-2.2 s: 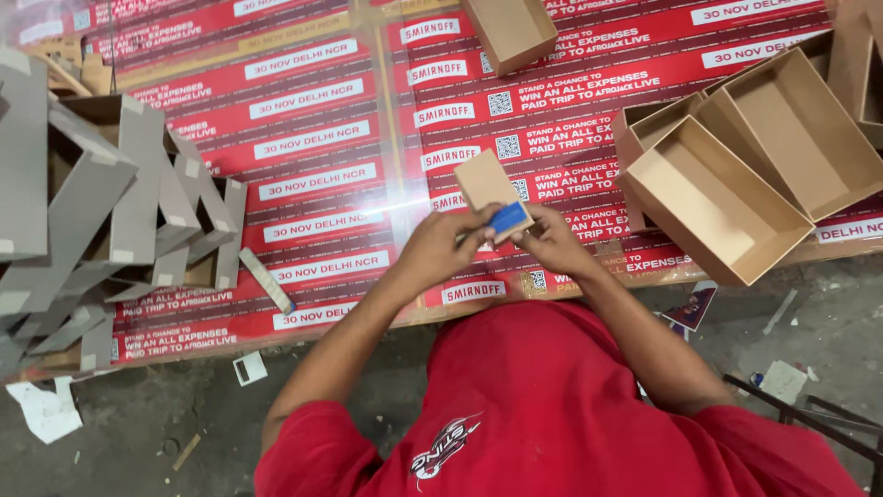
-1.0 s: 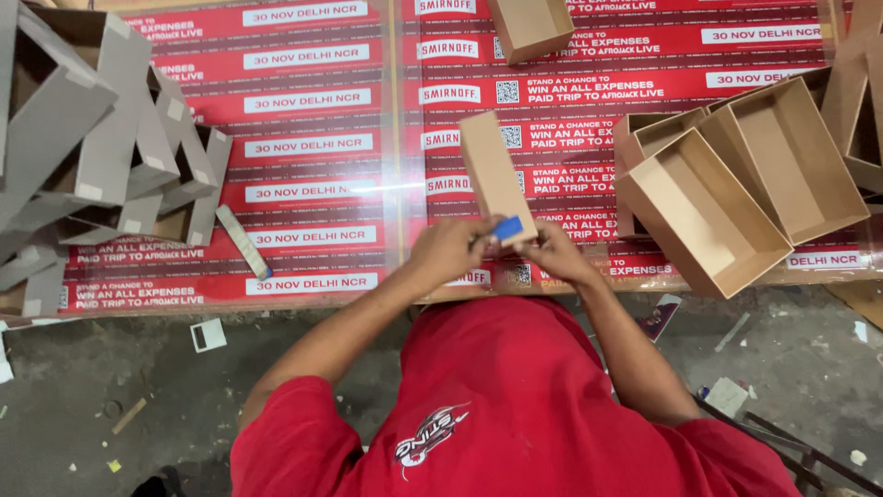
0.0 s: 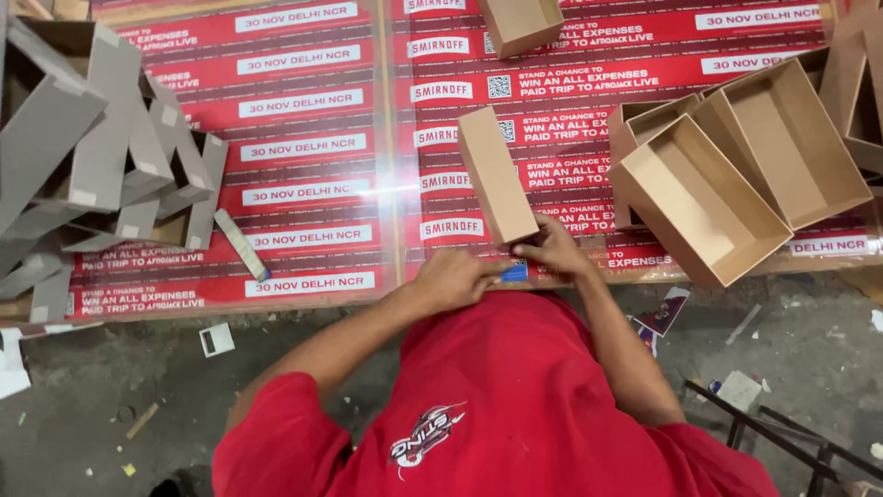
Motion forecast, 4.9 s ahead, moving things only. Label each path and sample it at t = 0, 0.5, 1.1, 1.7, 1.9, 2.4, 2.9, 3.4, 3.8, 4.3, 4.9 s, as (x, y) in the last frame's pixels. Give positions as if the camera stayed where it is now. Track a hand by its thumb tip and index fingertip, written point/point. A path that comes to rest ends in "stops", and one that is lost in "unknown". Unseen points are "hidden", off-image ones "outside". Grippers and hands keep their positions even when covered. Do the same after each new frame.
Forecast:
blue-tipped scraper tool: (508, 273) (466, 178) (462, 114) (436, 167) (471, 206) (421, 110) (441, 193) (485, 199) (448, 118) (509, 240) (470, 122)
brown cardboard box: (497, 175) (495, 176) (491, 177) (476, 179) (449, 182) (463, 194) (474, 189) (459, 179) (479, 170) (494, 172) (488, 184)
left hand: (495, 275)/(512, 259) (460, 195)/(463, 161) (445, 124)/(456, 96) (439, 192)/(439, 164) (458, 216)/(464, 189) (405, 124)/(417, 97) (440, 203)/(439, 179) (469, 211)/(478, 185) (436, 136)/(448, 108) (496, 245)/(514, 223) (461, 133)/(463, 126)
right hand: (517, 250)/(511, 221) (502, 213)/(496, 194) (500, 206)/(496, 181) (502, 201)/(494, 175) (496, 234)/(488, 214) (501, 247)/(493, 233) (502, 208)/(484, 186) (491, 212)/(480, 203) (498, 198)/(485, 186) (500, 196)/(489, 184) (498, 253)/(495, 243)

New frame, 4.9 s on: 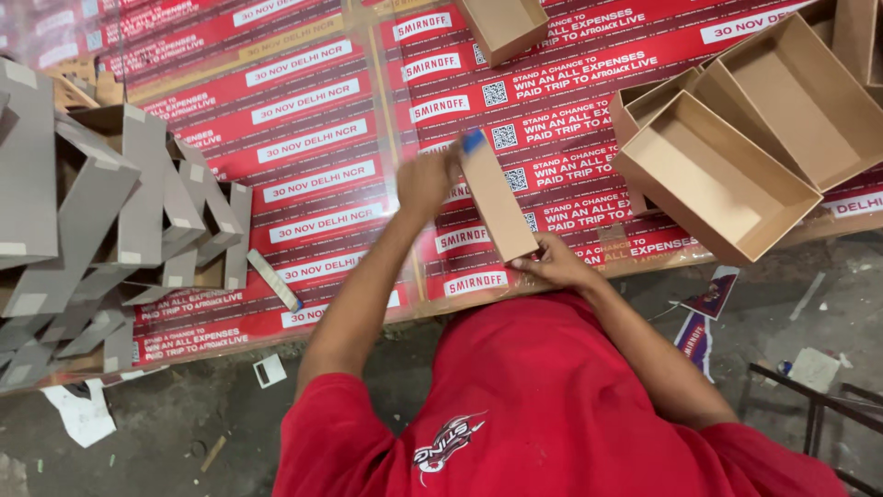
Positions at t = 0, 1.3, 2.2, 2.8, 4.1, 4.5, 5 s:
blue-tipped scraper tool: (468, 144) (421, 127) (515, 234) (506, 217) (468, 172) stops
brown cardboard box: (497, 199) (461, 181) (491, 205) (500, 205) outside outside (871, 79)
left hand: (460, 156)/(462, 149) (412, 150)/(412, 145) (503, 240)/(512, 219) (484, 232)/(501, 204) (701, 114)/(686, 123) (685, 107)/(652, 88) (547, 63)/(534, 40)
right hand: (515, 266)/(512, 256) (485, 213)/(474, 202) (526, 269)/(518, 262) (536, 264)/(531, 258) outside outside/(876, 187) outside

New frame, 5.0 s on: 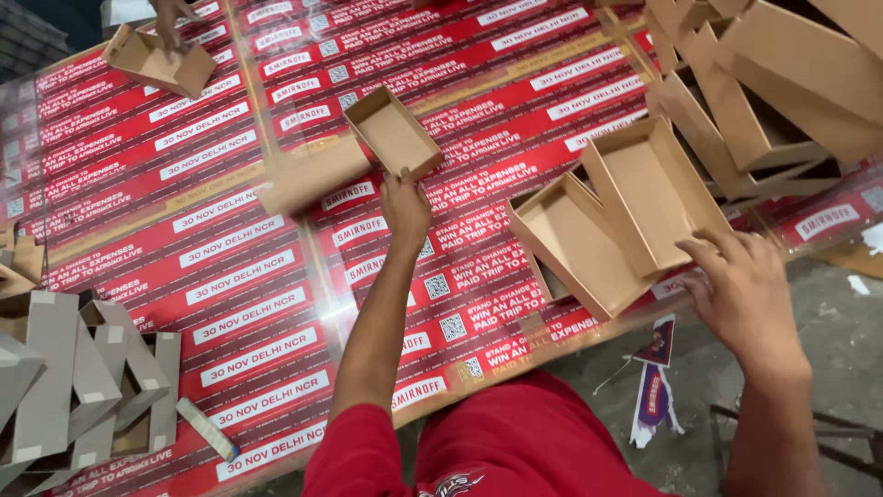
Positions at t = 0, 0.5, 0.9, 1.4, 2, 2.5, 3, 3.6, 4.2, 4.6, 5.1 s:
blue-tipped scraper tool: (383, 278) (383, 278) (383, 278) (383, 254) (461, 350) (362, 253) (437, 333) (465, 341) (442, 336) (357, 236) (448, 381)
brown cardboard box: (655, 193) (594, 222) stops
brown cardboard box: (393, 134) (427, 156) (439, 274) (451, 305) (430, 310) (423, 312) (415, 307) (431, 309) (414, 288) (419, 295) (414, 302)
left hand: (422, 186)/(406, 169) (409, 240)/(416, 229) (347, 322)/(337, 307) (353, 281)/(352, 255) (427, 391)/(440, 352) (344, 270)/(349, 262) (388, 373)/(398, 348) (413, 379)/(422, 351) (403, 368)/(411, 344) (339, 269)/(333, 258) (406, 410)/(415, 387)
right hand: (690, 280)/(685, 245) (452, 314)/(447, 265) (435, 343)/(437, 327) (462, 366)/(460, 342) (460, 374)/(453, 359) (450, 368)/(443, 342) (424, 362)/(420, 340) (439, 366)/(432, 336) (436, 365)/(429, 359) (434, 374)/(431, 358) (440, 371)/(424, 338)

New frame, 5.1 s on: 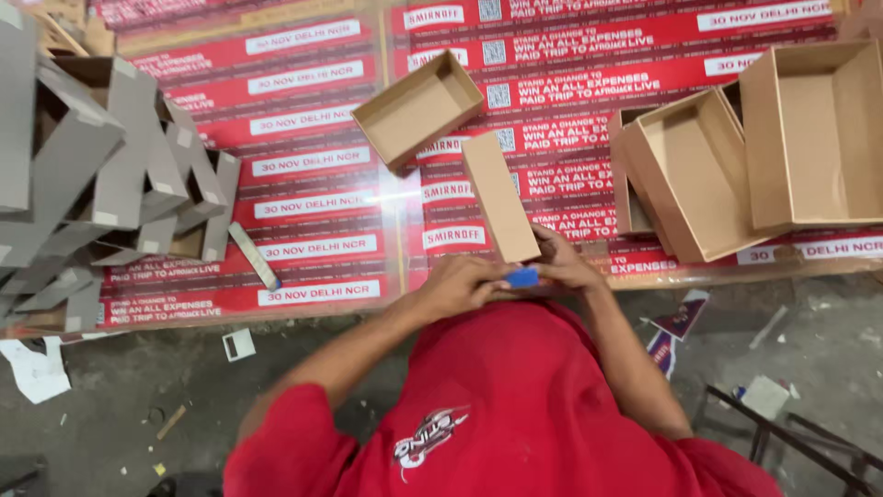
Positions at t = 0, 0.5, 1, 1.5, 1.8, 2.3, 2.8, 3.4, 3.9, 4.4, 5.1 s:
blue-tipped scraper tool: (516, 280) (484, 195) (513, 235) (535, 242) (467, 215) (517, 223) (513, 191) (449, 177) (500, 125) (488, 174) (486, 117)
brown cardboard box: (499, 197) (506, 200) (503, 214) (513, 212) (514, 219) (499, 197) (501, 195) (506, 172) (523, 186) (526, 196) (527, 194)
left hand: (500, 286)/(512, 268) (475, 211)/(478, 186) (488, 241)/(511, 214) (506, 259)/(515, 247) (467, 235)/(471, 215) (499, 235)/(510, 217) (498, 203)/(493, 206) (452, 184)/(449, 155) (489, 144)/(504, 118) (491, 197)/(495, 198) (482, 133)/(488, 110)
right hand: (532, 263)/(520, 228) (514, 240)/(507, 214) (510, 260)/(505, 254) (529, 263)/(522, 243) (536, 256)/(524, 232) (528, 260)/(519, 247) (537, 256)/(531, 244) (528, 224)/(522, 207) (521, 237)/(521, 206) (540, 249)/(526, 210) (541, 258)/(541, 243)

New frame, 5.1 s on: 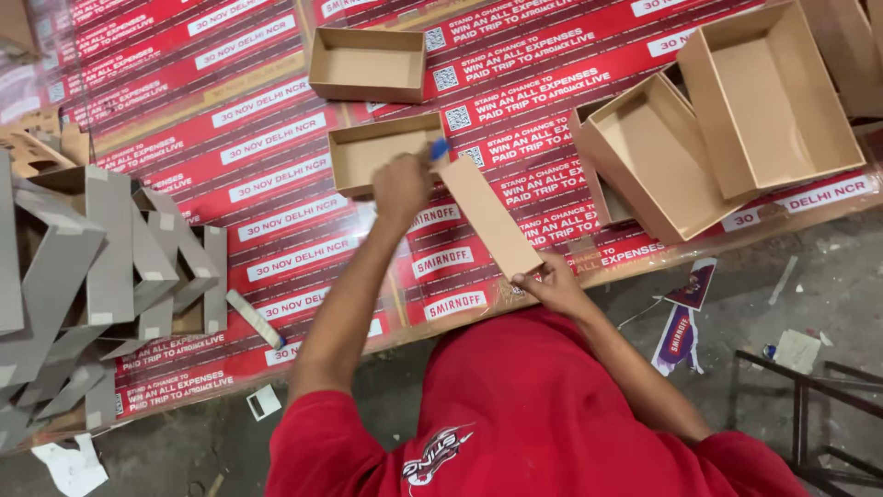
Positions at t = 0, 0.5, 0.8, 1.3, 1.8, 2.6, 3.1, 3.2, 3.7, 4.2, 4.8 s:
blue-tipped scraper tool: (435, 152) (431, 148) (433, 145) (445, 156) (378, 135) (389, 162) (488, 290) (465, 293) (424, 233) (402, 198) (416, 253)
brown cardboard box: (490, 217) (660, 101) (689, 111) (656, 129) stops
brown cardboard box: (388, 153) (395, 150) (397, 149) (408, 156) (386, 181) (446, 224) (443, 222) (440, 219) (439, 233) (439, 250) (422, 268)
left hand: (433, 168)/(435, 145) (451, 183)/(443, 155) (450, 188)/(441, 160) (453, 195)/(451, 179) (392, 152)/(380, 145) (379, 174)/(385, 163) (463, 300)/(467, 292) (452, 308)/(459, 294) (413, 249)/(416, 231) (394, 223)/(401, 193) (413, 267)/(406, 241)
right hand: (514, 277)/(512, 262) (611, 201)/(629, 201) (640, 217)/(657, 214) (584, 220)/(600, 196) (464, 211)/(443, 189) (490, 269)/(483, 245) (491, 272)/(481, 243) (489, 264)/(473, 231) (469, 266)/(461, 237) (467, 286)/(459, 252) (475, 287)/(453, 250)

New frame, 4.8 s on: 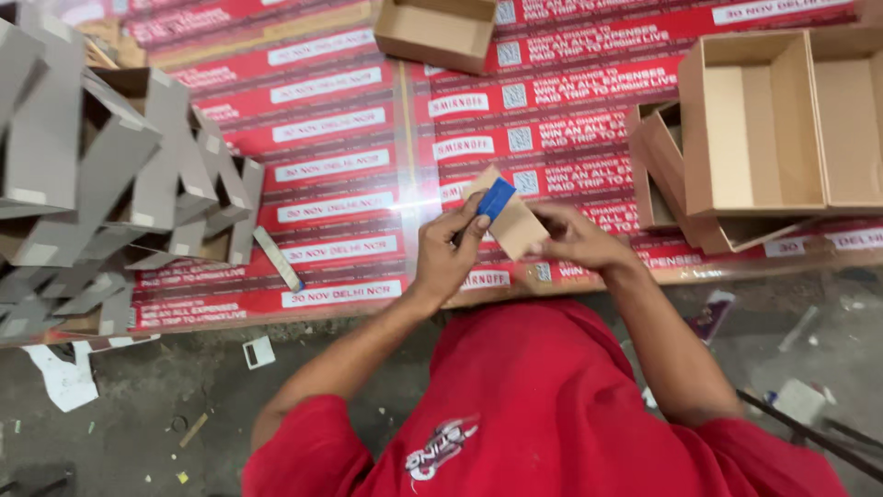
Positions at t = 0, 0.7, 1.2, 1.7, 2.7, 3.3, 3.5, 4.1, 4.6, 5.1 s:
blue-tipped scraper tool: (491, 204) (498, 167) (546, 287) (478, 188) (473, 165) (542, 214) (544, 215) (558, 240) (489, 146) (558, 224)
brown cardboard box: (505, 214) (514, 215) (514, 206) (526, 196) (518, 180) (524, 185) (520, 194) (527, 191) (551, 175) (550, 175)
left hand: (486, 218)/(483, 192) (487, 180)/(474, 184) (521, 288)/(528, 285) (473, 203)/(472, 181) (470, 183)/(471, 159) (525, 224)/(534, 206) (524, 223)/(542, 203) (540, 248)/(547, 231) (492, 153)/(494, 144) (560, 236)/(562, 228)
right hand: (537, 253)/(517, 217) (539, 274)/(536, 252) (544, 267)/(537, 236) (533, 243)/(528, 214) (539, 219)/(523, 191) (543, 251)/(540, 236) (540, 256)/(536, 242) (553, 241)/(551, 226) (565, 260)/(621, 186) (559, 234)/(625, 176)

